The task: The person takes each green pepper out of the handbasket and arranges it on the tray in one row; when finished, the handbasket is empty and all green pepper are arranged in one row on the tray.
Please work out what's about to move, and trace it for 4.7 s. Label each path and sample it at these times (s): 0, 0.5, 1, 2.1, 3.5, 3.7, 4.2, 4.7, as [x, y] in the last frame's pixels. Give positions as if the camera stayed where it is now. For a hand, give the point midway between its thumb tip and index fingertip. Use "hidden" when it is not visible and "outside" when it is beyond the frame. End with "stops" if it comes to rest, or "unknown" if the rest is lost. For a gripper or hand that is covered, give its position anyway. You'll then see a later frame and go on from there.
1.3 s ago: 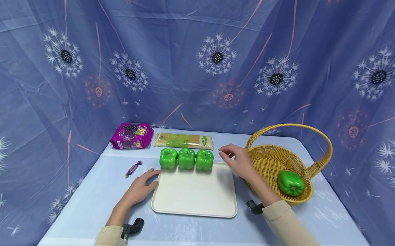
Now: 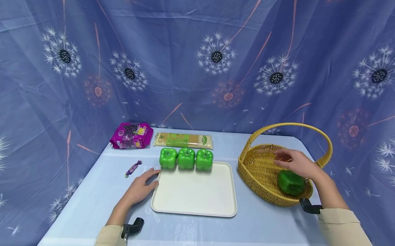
green bell pepper: [291, 182] [291, 183] [288, 176] [281, 171] [276, 162] stops
right hand: [275, 159] [283, 174] [279, 169] [276, 170] [274, 156] [274, 158] stops

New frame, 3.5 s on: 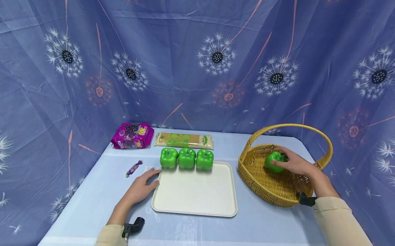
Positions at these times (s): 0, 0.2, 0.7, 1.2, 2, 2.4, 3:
green bell pepper: [276, 162] [275, 162] [274, 163] [275, 164] [272, 162] [265, 166] [237, 168]
right hand: [275, 157] [274, 158] [272, 159] [272, 160] [269, 159] [260, 164] [236, 169]

